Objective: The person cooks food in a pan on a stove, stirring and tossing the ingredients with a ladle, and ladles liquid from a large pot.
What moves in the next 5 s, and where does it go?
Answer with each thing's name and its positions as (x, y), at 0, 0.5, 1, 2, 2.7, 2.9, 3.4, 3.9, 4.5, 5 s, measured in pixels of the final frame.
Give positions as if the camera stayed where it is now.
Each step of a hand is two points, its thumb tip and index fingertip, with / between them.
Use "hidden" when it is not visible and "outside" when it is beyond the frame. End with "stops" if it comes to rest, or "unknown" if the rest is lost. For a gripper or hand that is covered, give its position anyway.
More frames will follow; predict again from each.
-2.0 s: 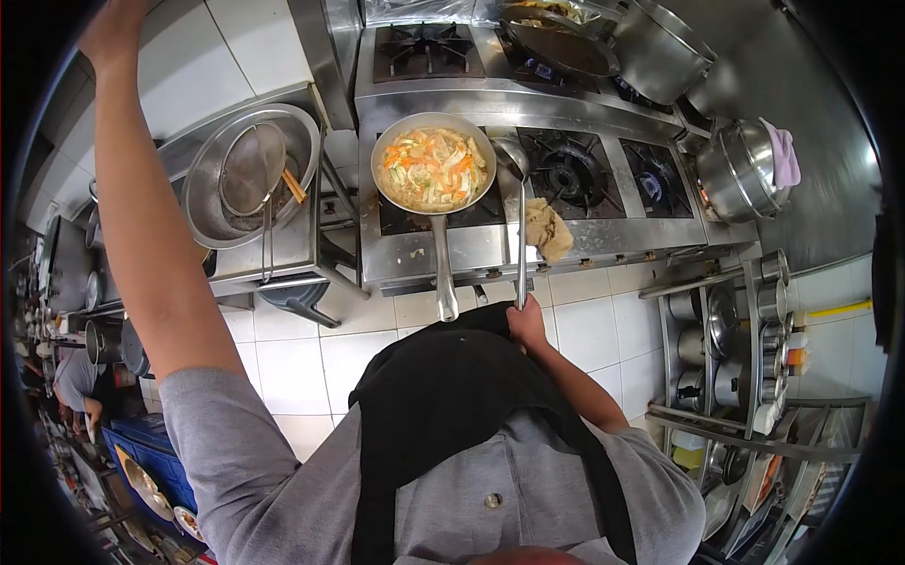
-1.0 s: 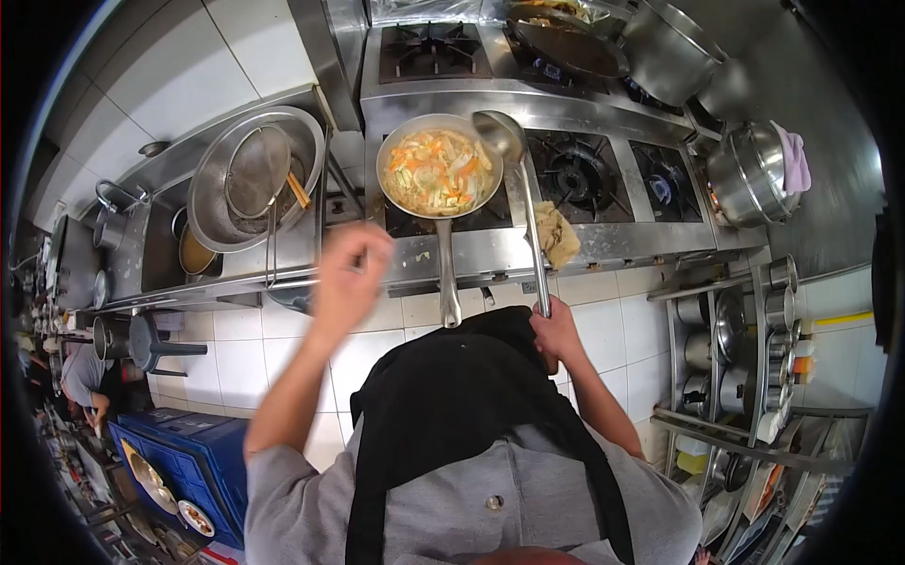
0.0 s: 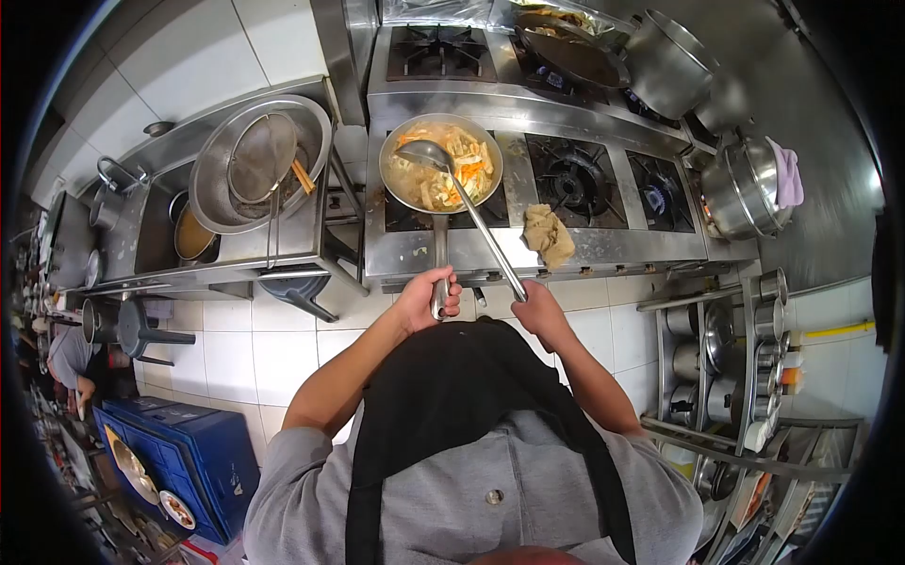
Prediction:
long-handled steel ladle: (464, 198) (495, 179) (466, 163) (458, 179) (467, 192) (457, 201) (462, 197) (487, 223) (497, 161) hidden
left hand: (450, 267)/(453, 279) (450, 268)/(451, 280) (447, 268)/(448, 280) (446, 268)/(449, 280) (445, 268)/(447, 280) (446, 268)/(450, 280) (447, 267)/(452, 280) (343, 222)/(347, 229) unknown
right hand: (520, 305)/(520, 301) (532, 286)/(536, 284) (519, 260)/(522, 257) (538, 258)/(540, 250) (539, 286)/(541, 280) (518, 301)/(520, 298) (523, 297)/(525, 291) (543, 343)/(545, 341) (535, 256)/(537, 250) unknown

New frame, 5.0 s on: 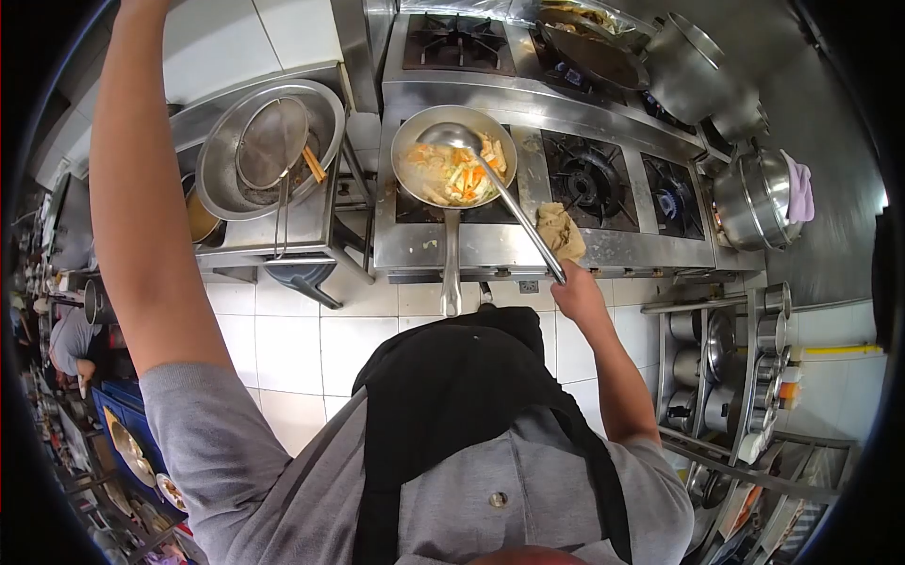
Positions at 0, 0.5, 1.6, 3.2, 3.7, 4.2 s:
long-handled steel ladle: hidden hidden (479, 228) hidden hidden (470, 207)

